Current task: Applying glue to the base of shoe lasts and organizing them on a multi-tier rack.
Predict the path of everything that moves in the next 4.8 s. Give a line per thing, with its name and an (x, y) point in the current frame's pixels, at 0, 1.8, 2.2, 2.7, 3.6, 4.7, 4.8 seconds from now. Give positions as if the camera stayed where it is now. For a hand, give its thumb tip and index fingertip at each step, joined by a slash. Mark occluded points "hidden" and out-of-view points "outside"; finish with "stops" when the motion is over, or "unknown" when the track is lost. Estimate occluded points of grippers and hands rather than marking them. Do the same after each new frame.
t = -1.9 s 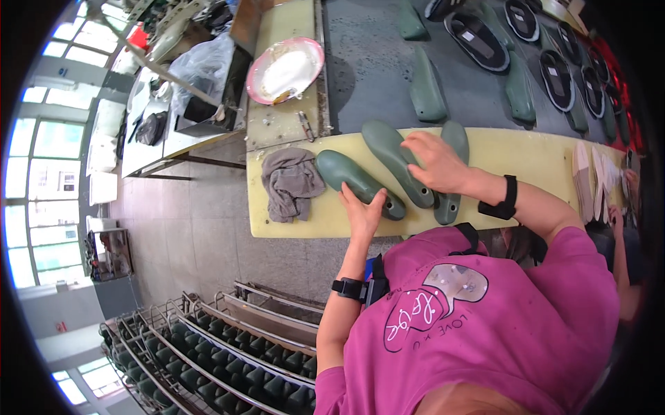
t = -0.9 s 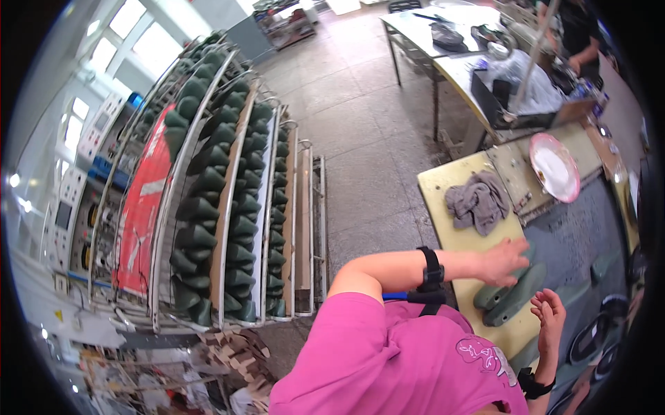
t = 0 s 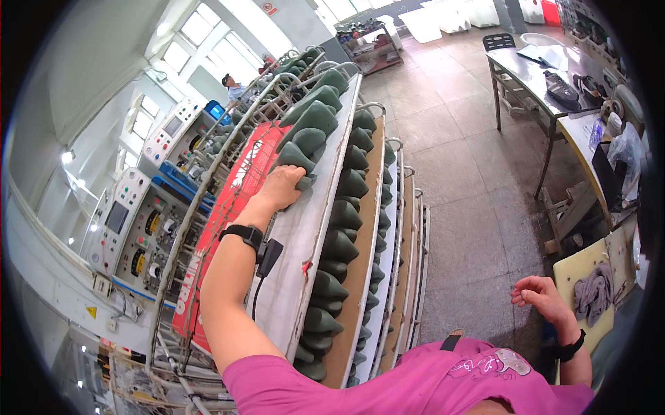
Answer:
green shoe last: hidden (594, 352) (588, 361) (583, 349) (579, 360) (582, 347) (582, 347)

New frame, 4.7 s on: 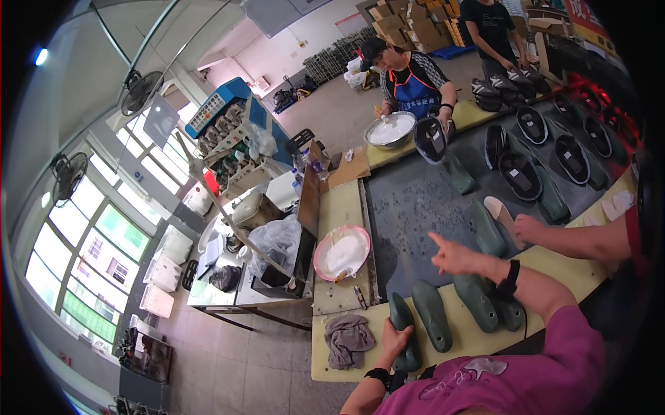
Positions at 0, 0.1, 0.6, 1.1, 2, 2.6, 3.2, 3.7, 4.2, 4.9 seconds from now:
yellow-handled glue brush: (342, 275) (342, 275) (342, 275) (342, 275) (342, 275) (342, 275) (342, 275) (343, 280) (350, 266) (375, 271)
right hand: (436, 263)/(431, 236) (430, 243)/(426, 217) (384, 169)/(372, 141) (388, 189)/(375, 162) (441, 315)/(433, 305) (443, 326)/(431, 314) (394, 286)/(382, 276) (351, 285)/(347, 279) (352, 270)/(352, 266) (381, 276)/(376, 273)

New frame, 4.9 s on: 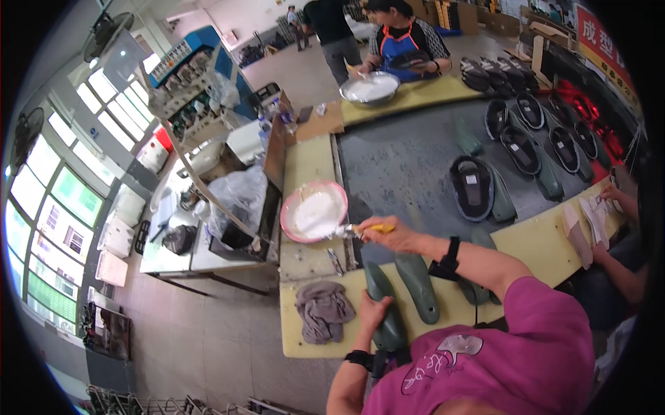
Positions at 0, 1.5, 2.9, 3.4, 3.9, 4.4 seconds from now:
green shoe last: (383, 304) (430, 187) (442, 146) stops
green shoe last: (418, 285) (418, 285) (413, 278) (417, 272) (436, 228) (443, 209)
yellow-handled glue brush: (366, 228) (469, 259) (463, 256) (474, 240) (482, 227) (489, 259)
left hand: (390, 297)/(373, 291) (414, 201)/(400, 194) (402, 289)/(389, 277) (400, 281)/(395, 265) (411, 251)/(415, 243) (434, 205)/(422, 202)
right hand: (366, 235)/(359, 231) (463, 290)/(463, 279) (453, 280)/(454, 271) (465, 253)/(466, 247) (474, 245)/(476, 240) (472, 283)/(475, 272)

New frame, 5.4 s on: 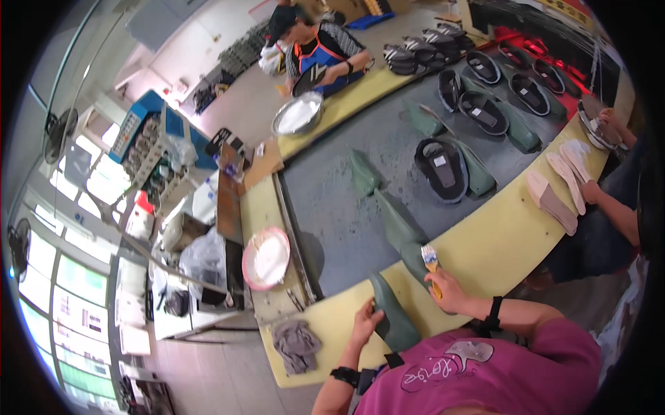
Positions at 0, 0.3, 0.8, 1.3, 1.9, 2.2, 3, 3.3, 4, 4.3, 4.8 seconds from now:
green shoe last: (426, 273) (426, 273) (426, 273) (426, 273) (426, 273) (426, 273) (426, 273) (426, 273) (403, 287) (391, 295) (348, 275)
green shoe last: (393, 313) (387, 305) (360, 295) (356, 314) (340, 274) (332, 252) (315, 198) stops
yellow-handled glue brush: (432, 270) (425, 268) (400, 257) (426, 270) (430, 263) (431, 267) (434, 266) (426, 261) (443, 263) (426, 252) (412, 262)
left hand: (385, 311)/(376, 294) (393, 296)/(380, 288) (373, 298)/(373, 282) (370, 312)/(350, 303) (379, 306)/(357, 286) (364, 279)/(337, 263) (348, 232)/(331, 223) (406, 284)/(395, 274) (412, 285)/(393, 270) (397, 295)/(389, 276) (356, 274)/(352, 261)
right hand: (432, 290)/(429, 281) (430, 281)/(427, 275) (409, 265)/(409, 263) (430, 292)/(425, 283) (446, 286)/(436, 276) (450, 289)/(440, 280) (445, 298)/(436, 288) (426, 288)/(424, 278) (445, 268)/(442, 261) (430, 258)/(426, 251) (421, 264)/(420, 268)

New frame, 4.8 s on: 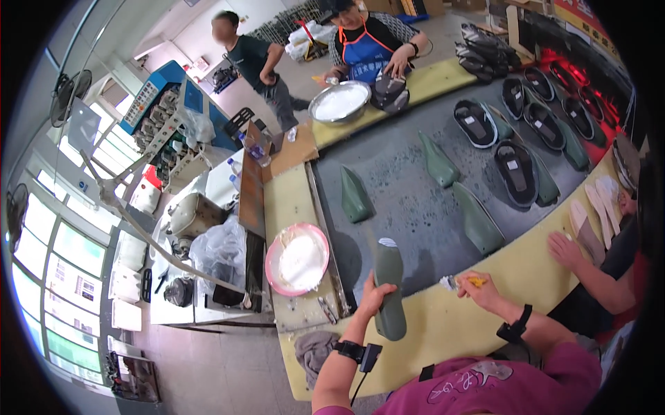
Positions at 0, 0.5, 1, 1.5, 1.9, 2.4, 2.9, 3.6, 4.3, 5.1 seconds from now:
green shoe last: (389, 288) (377, 258) stops
yellow-handled glue brush: (463, 281) (475, 295) (426, 306) (320, 319) (300, 299) stops
left hand: (393, 286)/(387, 270) (387, 272)/(366, 261) (337, 347)/(325, 338) (339, 352)/(317, 343) (345, 348)/(321, 341) (345, 357)/(320, 351) (343, 358)/(320, 350) outside unknown
right hand: (462, 281)/(459, 285) (474, 293)/(470, 294) (434, 302)/(429, 301) (342, 311)/(338, 307) (322, 293)/(312, 287) (341, 355)/(321, 344) (362, 360)/(339, 362) outside unknown

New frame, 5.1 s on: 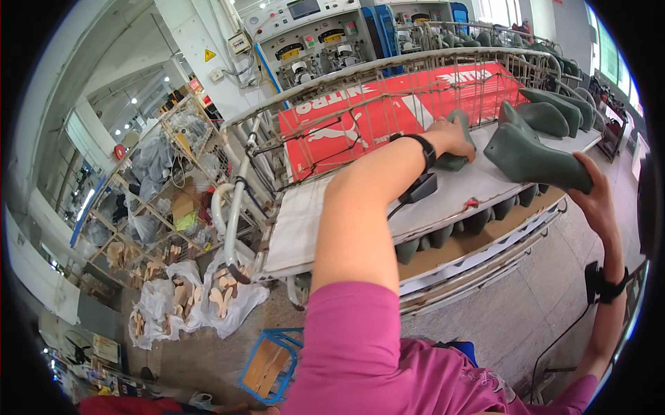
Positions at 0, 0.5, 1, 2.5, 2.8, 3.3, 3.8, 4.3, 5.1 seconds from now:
green shoe last: (455, 140) (450, 139) (570, 162) outside outside outside outside hidden hidden
green shoe last: (535, 160) (536, 357) outside outside outside outside outside hidden hidden
green shoe last: (515, 119) (515, 119) (515, 119) (515, 119) (515, 119) (515, 119) (515, 119) (515, 119) (507, 139)
left hand: (471, 159)/(449, 119) (463, 146)/(461, 142) (572, 122)/(573, 135) outside outside outside (482, 406)/(490, 402) (585, 348)/(597, 335) (519, 139)/(501, 129)
right hand: (574, 195)/(573, 160) (535, 395)/(549, 378) outside outside outside outside outside outside (546, 137)/(550, 124)

